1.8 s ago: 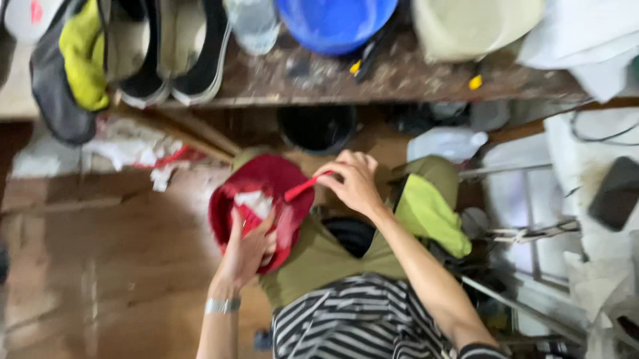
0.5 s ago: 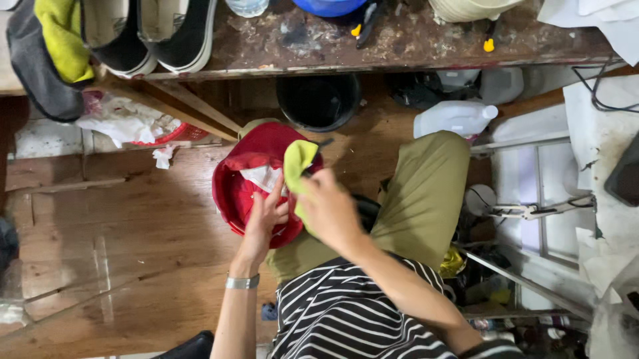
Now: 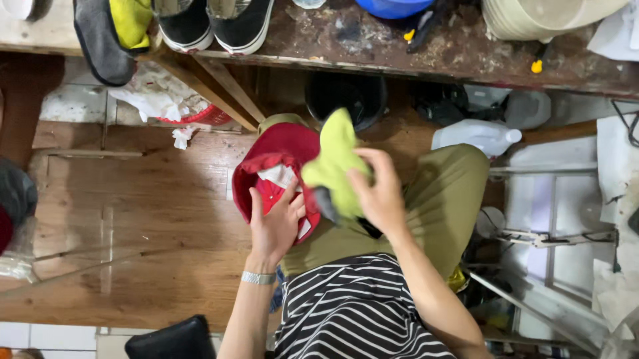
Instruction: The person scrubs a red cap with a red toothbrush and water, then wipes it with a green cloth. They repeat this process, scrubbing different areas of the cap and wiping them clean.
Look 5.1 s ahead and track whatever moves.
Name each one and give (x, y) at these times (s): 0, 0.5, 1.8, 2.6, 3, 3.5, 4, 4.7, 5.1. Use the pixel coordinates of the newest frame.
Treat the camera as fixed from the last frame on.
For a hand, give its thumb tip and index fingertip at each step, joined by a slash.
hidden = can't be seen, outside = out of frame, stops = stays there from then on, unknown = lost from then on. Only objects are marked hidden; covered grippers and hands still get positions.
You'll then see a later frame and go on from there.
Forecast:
red cap: (277, 179) (276, 179) (300, 205) (307, 211) (301, 199) (295, 189) (289, 186) stops
green cloth: (337, 165) (350, 204) (352, 213) (306, 179) (344, 173) (395, 199) (333, 264) (352, 209) (369, 191)
left hand: (244, 192)/(297, 177) (239, 197)/(285, 175) (288, 203)/(300, 185) (257, 205)/(293, 177) (259, 197)/(285, 173) (251, 171)/(259, 164) (269, 159)/(253, 152) stops
right hand: (344, 175)/(348, 155) (365, 211)/(359, 195) (351, 203)/(339, 185) (305, 204)/(290, 191) (331, 193)/(325, 167) (398, 184)/(388, 167) (340, 244)/(325, 238) (341, 212)/(339, 186) (361, 176)/(358, 161)

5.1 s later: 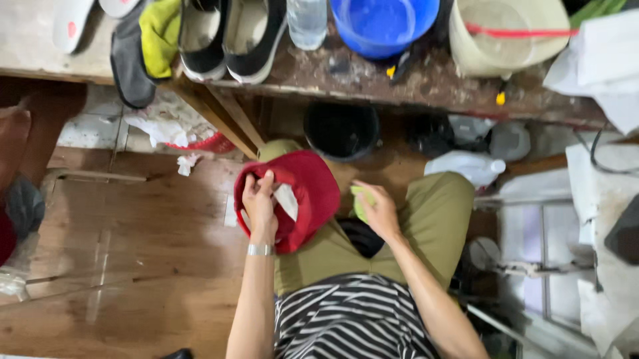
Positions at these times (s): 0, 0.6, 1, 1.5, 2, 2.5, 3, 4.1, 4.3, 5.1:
red cap: (290, 197) (301, 199) (308, 194) (307, 192) (302, 197) (267, 209) (328, 258) (353, 180) (342, 196) (330, 199)
green cloth: (361, 202) (369, 200) (374, 204) (381, 215) (384, 219) (397, 196) (370, 208) (423, 280) (423, 280) (418, 268)
left hand: (272, 170)/(254, 168) (298, 165)/(288, 151) (310, 161)/(298, 150) (284, 163)/(275, 149) (270, 157)/(261, 166) (321, 211)/(314, 207) (360, 302)/(363, 297) (338, 175)/(339, 161) (322, 180)/(310, 148) (316, 173)/(333, 156)
right hand: (354, 191)/(352, 177) (348, 194)/(353, 175) (350, 199)/(368, 186) (360, 199)/(378, 201) (364, 221)/(378, 207) (401, 213)/(382, 199) (366, 198)/(358, 196) (390, 241)/(395, 206) (396, 226)/(387, 215) (425, 238)/(434, 229)

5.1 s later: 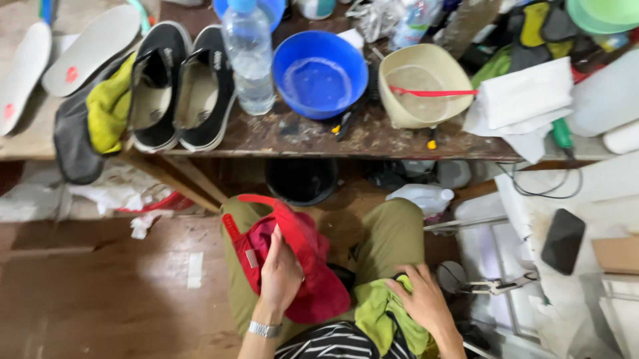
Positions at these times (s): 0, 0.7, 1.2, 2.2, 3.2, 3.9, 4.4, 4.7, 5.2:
red cap: (292, 259) (299, 250) (321, 249) (254, 260) (258, 267) (275, 274) (274, 276) (276, 278) (283, 279)
red toothbrush: (433, 93) (433, 93) (433, 93) (438, 83) (353, 174) (320, 215) (316, 257) (316, 264) (331, 226)
green cloth: (387, 314) (398, 252) (390, 271) stops
left hand: (274, 236)/(289, 216) (266, 235)/(289, 211) (290, 233)/(316, 213) (253, 239)/(263, 224) (235, 238)/(277, 216) (242, 231)/(303, 224) (248, 229)/(310, 226) (252, 230)/(308, 227) (260, 232)/(313, 230)
right hand: (388, 283)/(395, 272) (443, 243)/(444, 225) (467, 249)/(484, 234) (461, 67)/(461, 69) (365, 176)/(366, 174) (337, 214)/(338, 208) (328, 235)/(332, 232) (331, 245)/(332, 241) (332, 230)/(335, 229)

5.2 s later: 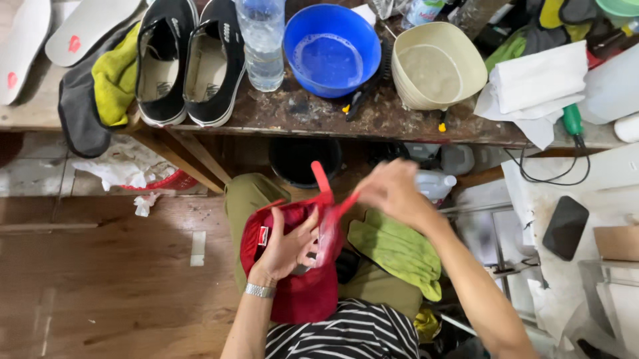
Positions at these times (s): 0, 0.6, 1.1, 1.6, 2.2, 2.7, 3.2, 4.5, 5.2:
red cap: (292, 257) (294, 254) (292, 257) (238, 255) (259, 256) (253, 252) (271, 245) (273, 245) (278, 246)
red toothbrush: (343, 207) (344, 192) (366, 169) (448, 79) (356, 58) (358, 114) (330, 190) (321, 228) (347, 205)
left hand: (272, 210)/(323, 212) (265, 218)/(317, 210) (275, 218)/(321, 214) (216, 264)/(231, 235) (260, 215)/(278, 209) (241, 219)/(285, 206) (246, 221)/(294, 201) (245, 216)/(291, 195) (274, 205)/(312, 207)
right hand: (345, 211)/(347, 210) (355, 197)/(357, 194) (383, 168)/(380, 166) (465, 73)/(468, 75) (373, 47)/(373, 46) (376, 118)/(376, 119) (349, 195)/(348, 191) (339, 209)/(338, 209) (360, 205)/(355, 203)

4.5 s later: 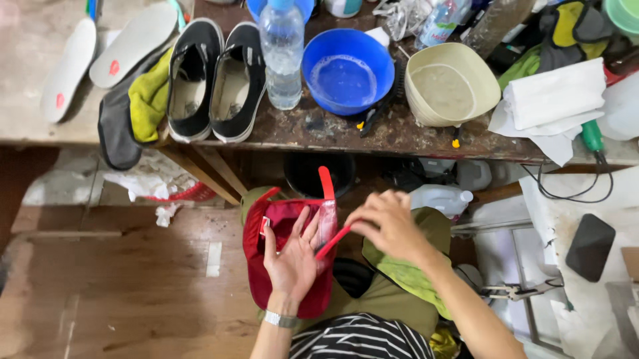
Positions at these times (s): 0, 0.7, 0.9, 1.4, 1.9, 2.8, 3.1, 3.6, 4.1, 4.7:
red cap: (290, 254) (294, 255) (294, 253) (292, 248) (293, 250) (295, 245) (299, 246) (293, 242) (297, 245) (301, 242)
red toothbrush: (336, 238) (361, 216) (365, 211) (333, 224) (344, 191) (330, 215) (348, 205) (332, 226) (337, 225) (339, 206)
left hand: (262, 226)/(306, 206) (291, 215)/(327, 217) (289, 212)/(331, 209) (280, 214)/(323, 202) (274, 222)/(315, 200) (263, 221)/(313, 196) (259, 225)/(313, 202) (247, 222)/(301, 198) (249, 221)/(301, 196) (251, 221)/(307, 194)
right hand: (354, 219)/(353, 219) (374, 216)/(370, 213) (375, 215)/(371, 211) (357, 203)/(352, 202) (356, 195)/(352, 194) (351, 199)/(347, 198) (357, 204)/(354, 202) (353, 208)/(349, 208) (349, 217)/(346, 216) (354, 200)/(351, 200)

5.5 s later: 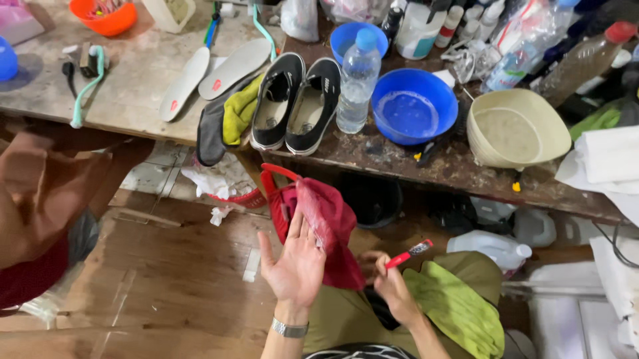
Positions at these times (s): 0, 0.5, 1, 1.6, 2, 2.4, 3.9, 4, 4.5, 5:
red cap: (316, 229) (310, 266) (315, 259) (321, 251) (324, 250) (322, 252) (311, 258) (312, 260) (315, 262) (322, 262)
red toothbrush: (404, 256) (380, 265) (486, 188) (535, 127) (552, 122) (578, 138) (407, 163) (359, 218) (361, 222) (358, 252)
left hand: (260, 230)/(302, 199) (317, 238)/(302, 217) (318, 231)/(307, 216) (290, 231)/(312, 214) (293, 228)/(315, 211) (291, 229)/(313, 211) (287, 228)/(313, 209) (285, 228)/(317, 209) (284, 228)/(328, 211) (290, 229)/(334, 215)
right hand: (371, 275)/(382, 276) (362, 294)/(370, 292) (503, 210)/(495, 199) (548, 127)/(556, 122) (569, 130)/(576, 130) (594, 148)/(598, 151) (434, 174)/(429, 168) (385, 210)/(380, 207) (367, 225)/(369, 224) (374, 235)/(376, 233)

